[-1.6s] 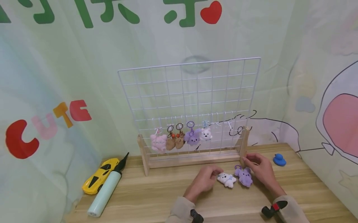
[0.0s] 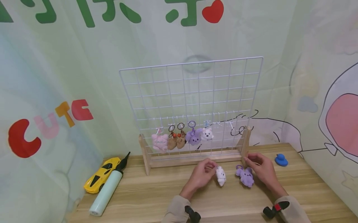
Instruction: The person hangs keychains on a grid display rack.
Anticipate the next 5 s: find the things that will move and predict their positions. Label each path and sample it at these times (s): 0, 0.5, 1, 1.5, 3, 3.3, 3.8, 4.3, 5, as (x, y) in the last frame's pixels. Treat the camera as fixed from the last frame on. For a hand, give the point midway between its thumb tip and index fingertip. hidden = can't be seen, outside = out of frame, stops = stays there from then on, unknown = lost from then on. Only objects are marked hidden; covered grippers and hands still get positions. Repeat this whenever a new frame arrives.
white plush dog keychain: (221, 176) (217, 175) (218, 168) (225, 163) (225, 144) (225, 141) (223, 139) (221, 136) (218, 134)
left hand: (210, 167) (207, 163) (208, 158) (215, 152) (213, 132) (213, 129) (213, 129) (212, 131) (222, 157)

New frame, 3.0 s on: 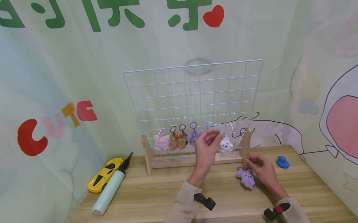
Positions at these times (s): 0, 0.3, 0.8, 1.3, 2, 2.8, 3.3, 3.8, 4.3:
white plush dog keychain: (225, 145) (226, 142) (224, 140) (222, 137) (219, 135) stops
left hand: (214, 133) (214, 130) (214, 130) (213, 133) (223, 158) (230, 171) (224, 179) (225, 179) (222, 180)

